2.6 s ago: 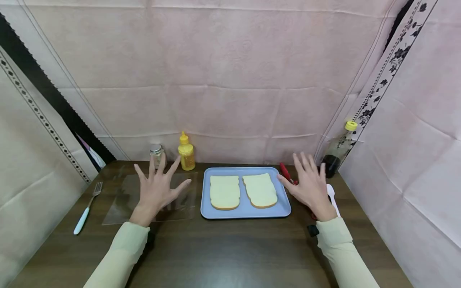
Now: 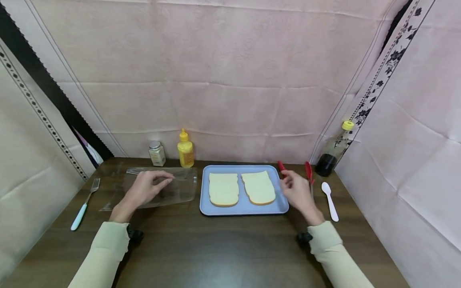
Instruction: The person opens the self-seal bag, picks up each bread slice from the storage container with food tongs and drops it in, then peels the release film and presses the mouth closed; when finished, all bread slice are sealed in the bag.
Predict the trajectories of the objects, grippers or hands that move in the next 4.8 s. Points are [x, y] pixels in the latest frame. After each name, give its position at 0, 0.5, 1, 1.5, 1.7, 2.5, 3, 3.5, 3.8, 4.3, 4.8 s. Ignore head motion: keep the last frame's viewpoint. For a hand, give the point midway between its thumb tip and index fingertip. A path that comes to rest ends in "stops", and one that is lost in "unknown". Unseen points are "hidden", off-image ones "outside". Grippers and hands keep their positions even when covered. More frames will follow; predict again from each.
red-tipped food tongs: [306, 186] [306, 186] [303, 189] [305, 186] [298, 188] [275, 209] [276, 207] [279, 199] [269, 194] [240, 187] [228, 192]
white bread slice: [258, 188] [258, 188] [258, 188] [258, 188] [258, 188] [258, 188] [257, 186] [260, 179] [245, 176] [214, 179] [199, 187]
right hand: [279, 177] [301, 183] [302, 192] [301, 187] [296, 190] [278, 210] [277, 213] [284, 199] [273, 193] [245, 190] [232, 193]

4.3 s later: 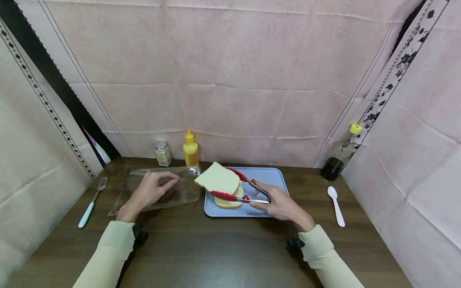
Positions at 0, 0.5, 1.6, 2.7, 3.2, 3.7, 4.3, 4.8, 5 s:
clear self-seal plastic bag: [158, 190] [157, 189] [159, 188] [160, 185] [159, 186] [161, 183] [162, 183] [167, 186] [167, 186]
red-tipped food tongs: [246, 190] [234, 196] [225, 195] [207, 195] [203, 194] [198, 191] stops
white bread slice: [218, 180] [204, 188] [191, 188] [179, 190] [175, 190] [173, 188] [172, 187] [177, 191] [177, 191]
right hand: [249, 193] [236, 195] [226, 195] [209, 193] [204, 194] [200, 192] stops

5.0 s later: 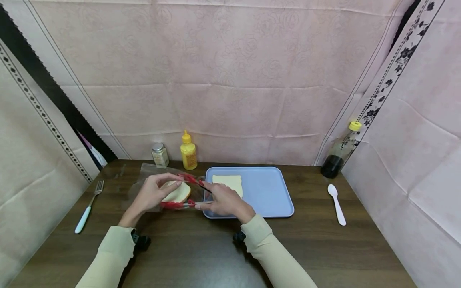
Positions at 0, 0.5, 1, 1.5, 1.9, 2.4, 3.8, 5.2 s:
red-tipped food tongs: [197, 195] [199, 193] [198, 192] [209, 191] [232, 197] [261, 197] [247, 194] [229, 197]
white bread slice: [174, 193] [174, 193] [176, 194] [173, 195] [172, 204] stops
white bread slice: [228, 187] [228, 187] [228, 187] [228, 187] [228, 187] [233, 186] [221, 185] [200, 193]
right hand: [196, 194] [197, 194] [198, 195] [210, 195] [233, 198] [263, 198] [249, 196] [231, 197]

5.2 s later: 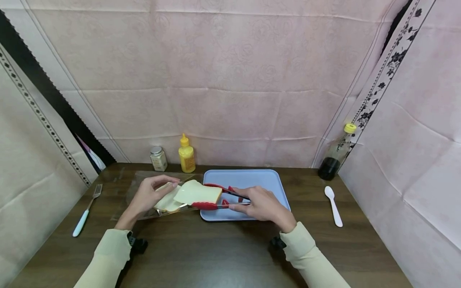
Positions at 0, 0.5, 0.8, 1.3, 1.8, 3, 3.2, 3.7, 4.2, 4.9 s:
red-tipped food tongs: [227, 198] [218, 197] [212, 196] [204, 194] [193, 195] [185, 198] [185, 199] [186, 199] [186, 197] [189, 195]
white bread slice: [198, 194] [190, 194] [184, 194] [179, 191] [171, 191] [164, 193] stops
right hand: [229, 199] [219, 197] [213, 196] [206, 193] [196, 194] [186, 198] [187, 199] [188, 199] [189, 195] [191, 195]

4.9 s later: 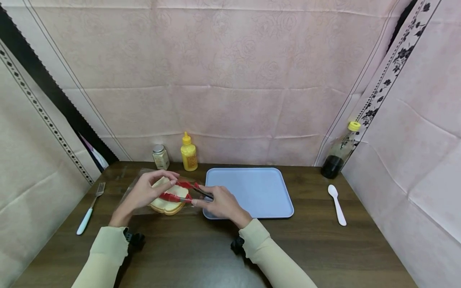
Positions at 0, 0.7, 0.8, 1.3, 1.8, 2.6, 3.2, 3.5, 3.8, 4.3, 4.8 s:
red-tipped food tongs: [192, 194] [239, 195] [250, 193] [298, 185] [314, 189] [311, 195] stops
white bread slice: [169, 207] [169, 207] [169, 207] [169, 207] [169, 207] [169, 207] [169, 207] [169, 207] [169, 207] [171, 199] [171, 197]
white bread slice: [167, 194] [164, 194] [164, 194] [164, 194] [164, 194] [164, 194] [164, 194] [164, 194] [164, 194] [159, 187] [159, 185]
left hand: [174, 181] [178, 186] [178, 186] [179, 187] [180, 189] [182, 184] [199, 172] [199, 176] stops
right hand: [193, 194] [239, 196] [250, 195] [296, 191] [312, 191] [311, 182] [223, 176] [203, 181] [201, 178] stops

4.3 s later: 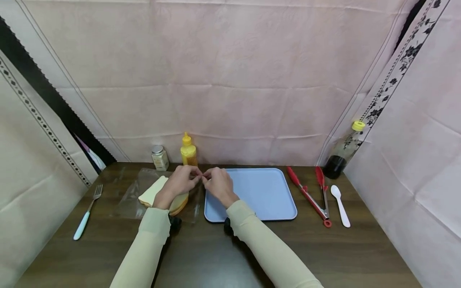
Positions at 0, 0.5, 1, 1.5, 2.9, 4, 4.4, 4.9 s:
clear self-seal plastic bag: [158, 196] [158, 195] [159, 195] [162, 195] [155, 196] [159, 183] [159, 183] [176, 178]
white bread slice: [174, 206] [174, 205] [174, 205] [177, 206] [172, 206] [175, 188] [175, 186] [184, 178]
white bread slice: [161, 194] [161, 192] [160, 192] [167, 192] [162, 194] [171, 190] [171, 187] [181, 185]
thin clear release film strip: hidden hidden hidden [204, 187] [237, 229] stops
left hand: [199, 177] [198, 177] [199, 177] [196, 174] [182, 174] [175, 148] [173, 147] [173, 140]
right hand: [201, 178] [201, 178] [202, 181] [209, 190] [264, 230] [211, 203] [195, 192] [206, 177]

